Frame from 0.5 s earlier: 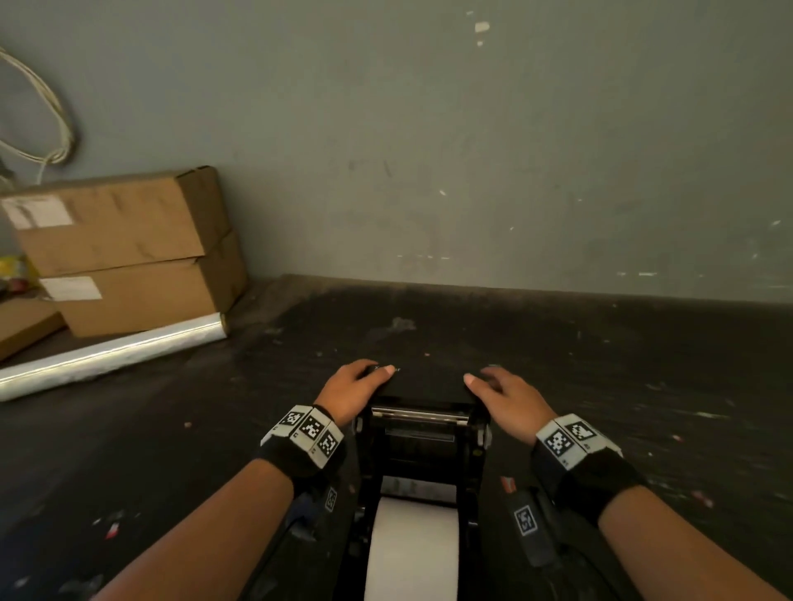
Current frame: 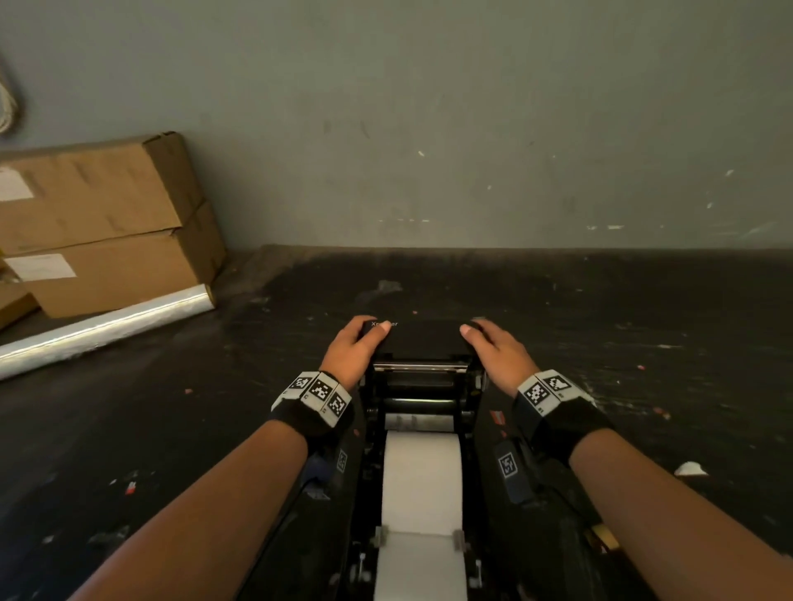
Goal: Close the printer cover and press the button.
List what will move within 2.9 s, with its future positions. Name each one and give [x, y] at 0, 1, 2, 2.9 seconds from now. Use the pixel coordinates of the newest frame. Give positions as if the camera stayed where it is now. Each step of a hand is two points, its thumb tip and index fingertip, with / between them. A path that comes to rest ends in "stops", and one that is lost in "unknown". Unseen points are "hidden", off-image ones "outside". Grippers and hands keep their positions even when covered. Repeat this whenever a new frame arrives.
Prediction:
black label printer cover: [423, 363] [422, 459] stops
left hand: [387, 322]/[386, 322] [404, 527]/[381, 443] [399, 505]/[369, 448] [398, 506]/[375, 449]
right hand: [462, 324]/[465, 322] [454, 532]/[497, 450] [451, 531]/[497, 460] [458, 530]/[497, 461]

